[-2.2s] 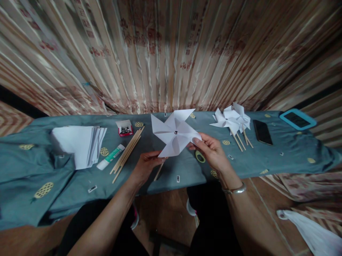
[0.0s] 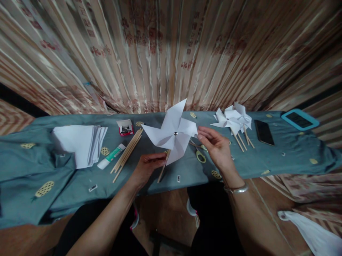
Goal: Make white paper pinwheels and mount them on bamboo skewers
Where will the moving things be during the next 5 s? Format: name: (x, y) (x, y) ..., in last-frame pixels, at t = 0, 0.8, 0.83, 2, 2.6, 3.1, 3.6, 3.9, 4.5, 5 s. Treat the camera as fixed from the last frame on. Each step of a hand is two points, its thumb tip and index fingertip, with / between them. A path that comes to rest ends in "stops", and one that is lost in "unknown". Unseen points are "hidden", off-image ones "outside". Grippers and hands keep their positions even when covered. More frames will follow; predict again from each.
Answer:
right hand: (197, 136)/(198, 129) (197, 137)/(197, 139) (197, 138)/(197, 139) (180, 145)/(177, 148) (183, 143)/(183, 151) (180, 146)/(178, 152) (168, 152)/(164, 162) (196, 134)/(194, 136) (191, 139)/(190, 137) (181, 146)/(180, 147)

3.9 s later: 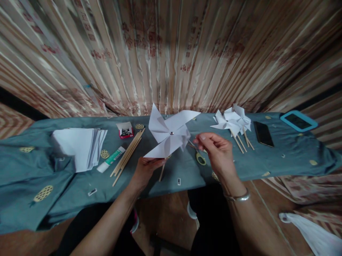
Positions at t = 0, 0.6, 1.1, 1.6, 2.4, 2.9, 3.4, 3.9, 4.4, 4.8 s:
white paper pinwheel on a bamboo skewer: (172, 134) (174, 135) (170, 134) (171, 134) (169, 132) (170, 133) (172, 134) (173, 135) (164, 130) (169, 136)
right hand: (197, 137)/(195, 139) (191, 142)/(191, 139) (181, 149)/(180, 150) (172, 153)/(171, 155) (193, 144)/(193, 136) (183, 149)/(182, 150) (176, 152)/(175, 162) (163, 160)/(158, 172) (185, 154)/(180, 162) (194, 135)/(194, 130)

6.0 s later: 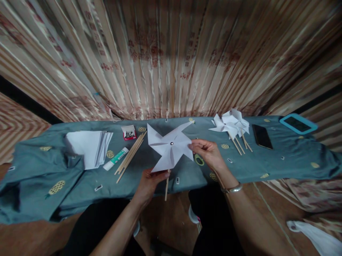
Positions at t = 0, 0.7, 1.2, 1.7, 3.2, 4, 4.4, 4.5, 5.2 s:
white paper pinwheel on a bamboo skewer: (172, 144) (171, 140) (172, 140) (163, 135) (216, 126) (211, 128) stops
left hand: (171, 174)/(168, 170) (170, 168)/(169, 161) (174, 167)/(171, 161) (169, 163)/(168, 159) (158, 172)/(158, 166) (134, 170)/(137, 168) (95, 168)/(96, 157) (93, 171)/(95, 157) (82, 166)/(83, 166)
right hand: (188, 146)/(188, 144) (175, 158)/(175, 157) (170, 160)/(169, 160) (167, 174)/(166, 175) (220, 145)/(222, 146) (159, 161)/(156, 163) stops

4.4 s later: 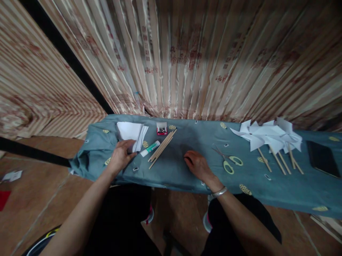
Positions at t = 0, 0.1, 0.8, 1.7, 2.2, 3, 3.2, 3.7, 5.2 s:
square sheet of white paper: (130, 134) (130, 134) (129, 134) (130, 133) (128, 129) (197, 166) (198, 162) (193, 164) (190, 166)
left hand: (135, 152)/(136, 143) (133, 154)/(135, 143) (127, 148)/(127, 148) (127, 149)/(127, 150) (131, 141)/(131, 141) (200, 190)/(206, 187) (189, 176)/(194, 176) (187, 176)/(191, 175) (181, 177)/(181, 168)
right hand: (186, 158)/(183, 159) (186, 158)/(183, 159) (186, 158)/(183, 159) (186, 158)/(183, 159) (186, 158)/(183, 159) (207, 159)/(205, 152) (211, 160)/(207, 153) (210, 172)/(206, 168) (201, 166)/(199, 166)

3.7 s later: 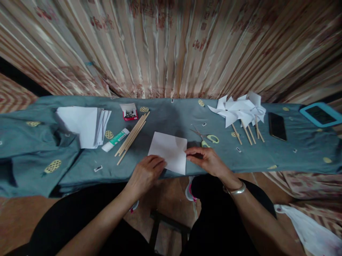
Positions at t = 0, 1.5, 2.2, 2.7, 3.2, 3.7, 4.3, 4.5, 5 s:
square sheet of white paper: (168, 152) (165, 155) (161, 154) (161, 154) (162, 155) (165, 154) (164, 154) (164, 155) (174, 139)
left hand: (163, 167)/(167, 164) (155, 169)/(155, 159) (171, 181)/(171, 162) (170, 181)/(169, 162) (170, 181)/(169, 162) (151, 187)/(156, 168) (144, 191)/(147, 173) (144, 190)/(147, 173) (155, 176)/(154, 159)
right hand: (187, 158)/(183, 153) (178, 153)/(176, 153) (173, 147)/(170, 147) (172, 147)/(170, 147) (169, 152)/(170, 141) (183, 151)/(186, 137) (181, 151)/(178, 146) (180, 152)/(178, 150) (189, 145)/(189, 146)

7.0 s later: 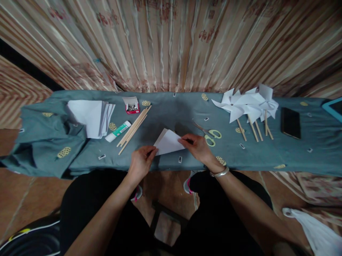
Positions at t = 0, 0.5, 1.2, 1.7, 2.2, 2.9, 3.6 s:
left hand: (157, 149)/(158, 150) (172, 163)/(175, 148) (174, 165)/(173, 147) (174, 165)/(173, 147) (175, 166)/(173, 148) (149, 173)/(151, 155) (146, 160)/(145, 146)
right hand: (179, 140)/(179, 143) (176, 136)/(177, 139) (175, 135)/(177, 137) (176, 135)/(177, 137) (173, 143)/(178, 131) (190, 143)/(191, 131) (184, 146)/(182, 143)

